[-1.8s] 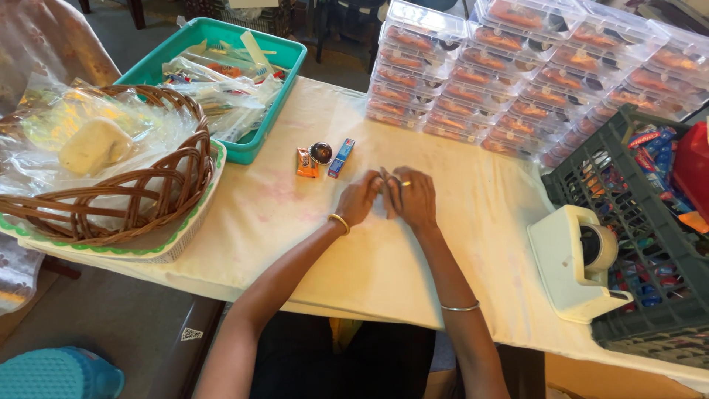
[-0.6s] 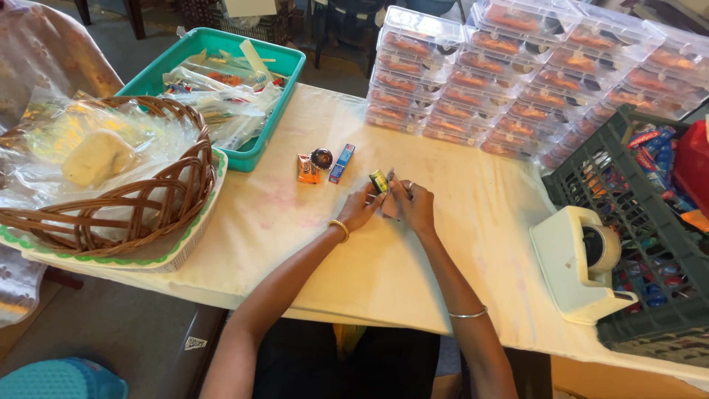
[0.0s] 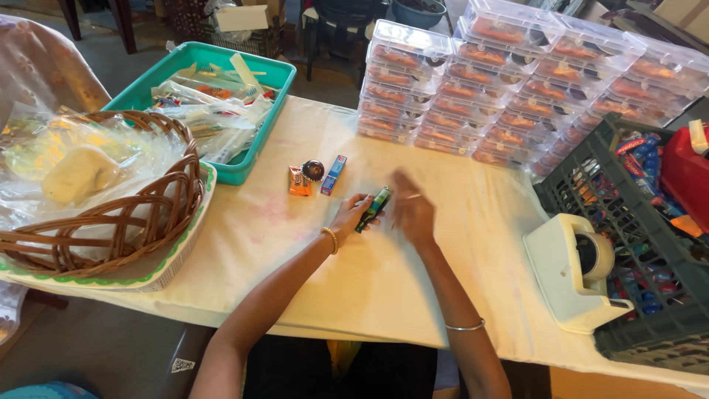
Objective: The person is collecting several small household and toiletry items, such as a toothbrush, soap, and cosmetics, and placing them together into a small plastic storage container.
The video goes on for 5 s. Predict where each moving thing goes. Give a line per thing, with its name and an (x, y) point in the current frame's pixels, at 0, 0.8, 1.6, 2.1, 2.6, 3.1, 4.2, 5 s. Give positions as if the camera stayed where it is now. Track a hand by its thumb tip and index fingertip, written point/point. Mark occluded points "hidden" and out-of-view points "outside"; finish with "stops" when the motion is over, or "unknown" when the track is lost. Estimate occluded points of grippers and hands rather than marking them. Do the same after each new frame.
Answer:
small dark green bottle: (373, 208) (354, 198) (388, 213) (382, 210) (359, 200) hidden (384, 204) (393, 211)
brown wiping cloth: (398, 213) (368, 202) (393, 225) (392, 213) (387, 206) (392, 232) (408, 221) (412, 200)
left hand: (370, 198)/(374, 201) (361, 191)/(362, 197) (377, 211)/(378, 195) (378, 211)/(370, 202) (356, 182)/(358, 205) (377, 205)/(375, 203) (374, 195)/(371, 200) (384, 219)/(380, 208)
right hand: (401, 198)/(395, 196) (362, 205)/(374, 193) (389, 196)/(389, 218) (376, 229)/(391, 216) (356, 218)/(368, 193) (388, 210)/(375, 227) (387, 219)/(389, 211) (418, 183)/(411, 200)

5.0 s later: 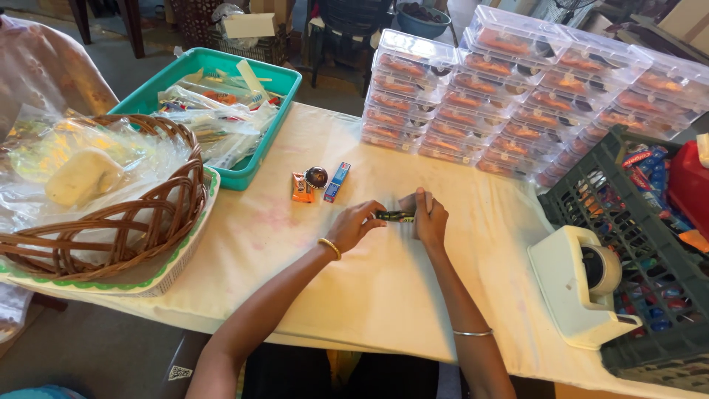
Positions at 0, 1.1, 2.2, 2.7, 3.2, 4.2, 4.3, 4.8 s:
small dark green bottle: (395, 216) (392, 209) (400, 212) (390, 210) (379, 208) (371, 198) (377, 209) (377, 211)
brown wiping cloth: (414, 205) (412, 202) (438, 205) (380, 221) (389, 218) (390, 212) (385, 216) (383, 223)
left hand: (387, 224)/(382, 213) (389, 230)/(387, 221) (386, 222)/(386, 211) (374, 207)/(375, 203) (380, 211)/(376, 204) (359, 189)/(358, 192) (374, 205)/(369, 206) (373, 208)/(369, 205)
right hand: (421, 189)/(413, 205) (407, 192)/(397, 209) (433, 186)/(430, 187) (363, 230)/(377, 210) (381, 223)/(391, 209) (390, 218)/(397, 201) (385, 224)/(390, 207) (378, 223)/(385, 210)

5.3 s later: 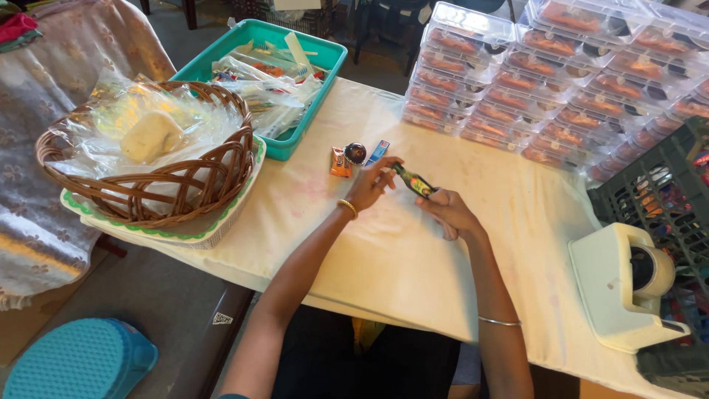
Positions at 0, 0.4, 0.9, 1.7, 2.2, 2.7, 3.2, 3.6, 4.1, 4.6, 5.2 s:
small dark green bottle: (414, 182) (391, 166) stops
brown wiping cloth: (444, 217) (491, 208) (543, 213) stops
clear plastic bag: hidden hidden hidden (102, 66) (130, 61) (141, 47) (447, 160) (435, 200) (433, 213) (427, 198) (428, 175)
left hand: (395, 172)/(400, 162) (374, 158)/(372, 151) (377, 164)/(367, 146) (131, 81)/(124, 78) (129, 47)/(131, 49) (117, 5)/(109, 12) (407, 128)/(409, 126) (416, 176)/(408, 159) (410, 187)/(414, 184) (403, 172)/(407, 175) (400, 163)/(399, 161)
right hand: (418, 201)/(430, 206) (481, 184)/(505, 190) (493, 188)/(541, 179) (469, 194)/(481, 184) (467, 194)/(478, 187) (466, 193)/(476, 187) (503, 176)/(469, 167) (456, 188)/(459, 180) (462, 174)/(462, 172) (458, 181)/(459, 178) (461, 179)/(462, 172)

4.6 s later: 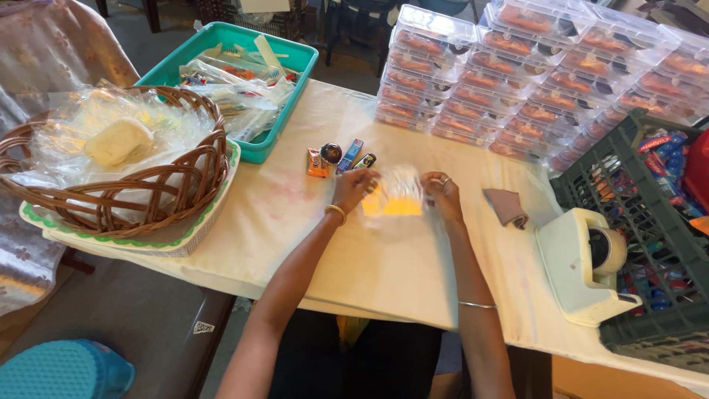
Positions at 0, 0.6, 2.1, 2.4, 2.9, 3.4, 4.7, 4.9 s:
clear plastic bag: (395, 199) (395, 177) (393, 177) (398, 185) (391, 178) (373, 192) (277, 166) (280, 174)
left hand: (371, 175)/(375, 178) (367, 166)/(366, 165) (354, 161)/(364, 162) (365, 166)/(372, 161) (372, 168)/(366, 145) (341, 177)/(381, 155) (252, 156)/(259, 130) (258, 166)/(247, 135)
right hand: (425, 182)/(425, 178) (427, 180)/(428, 173) (430, 174)/(418, 166) (414, 192)/(398, 176) (414, 176)/(392, 161) (362, 214)/(366, 175) (329, 220)/(327, 197) (319, 236)/(313, 210)

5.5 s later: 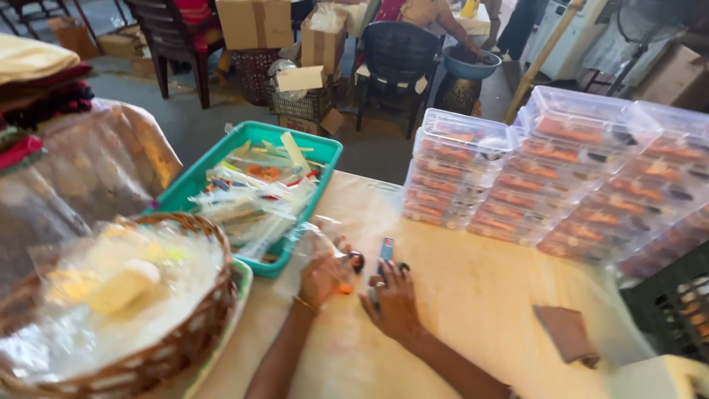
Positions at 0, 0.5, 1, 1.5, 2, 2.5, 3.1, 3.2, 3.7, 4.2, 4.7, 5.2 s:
clear plastic bag: (321, 246) (357, 245) (330, 229) (356, 205) (355, 207) (356, 208) (361, 210) (364, 211) (362, 214) (375, 218) (362, 217) (369, 214)
small blue and red toothpaste box: (385, 254) (408, 258) (395, 245) (433, 259) (422, 238) (416, 247) (420, 241) stops
left hand: (322, 254)/(317, 223) (364, 253)/(354, 224) (350, 231)/(344, 208) (360, 215)/(365, 207) (363, 215)/(367, 216) (357, 215)/(365, 219) (365, 216)/(372, 224) (369, 217)/(375, 224) (386, 237)/(380, 216) (394, 245)/(393, 226) (390, 238)/(385, 223) (390, 233)/(386, 237)
right hand: (363, 296)/(374, 284) (409, 280)/(410, 272) (395, 251)/(394, 248) (449, 244)/(451, 242) (438, 238)/(440, 238) (433, 240)/(440, 241) (437, 236)/(443, 240) (435, 237)/(442, 240) (438, 234)/(451, 242) stops

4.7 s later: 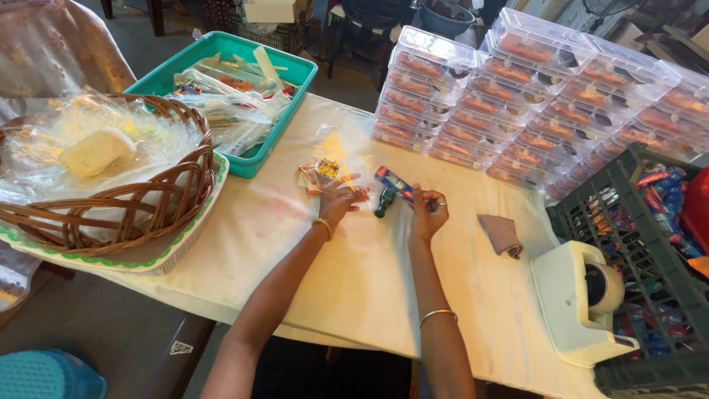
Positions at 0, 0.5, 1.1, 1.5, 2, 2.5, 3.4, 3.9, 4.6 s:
clear plastic bag: (335, 170) (343, 167) (338, 163) (334, 160) (332, 160) (352, 183) (359, 201) (356, 208) (356, 208)
small blue and red toothpaste box: (398, 186) (396, 186) (417, 178) (404, 176) (393, 181) (385, 178) (383, 185) (372, 190) (368, 192)
left hand: (365, 191)/(360, 176) (365, 186)/(361, 191) (353, 175)/(355, 187) (343, 171)/(348, 185) (351, 175)/(353, 186) (379, 207)/(378, 194) (305, 154)/(344, 157) (353, 188)/(354, 172) (352, 188)/(352, 183)
right hand: (418, 187)/(425, 196) (417, 187)/(423, 196) (431, 188)/(432, 197) (424, 187)/(429, 187) (410, 187)/(418, 189) (400, 191)/(406, 177) (400, 200)/(408, 186) (381, 205)/(401, 198) (386, 207)/(396, 197)

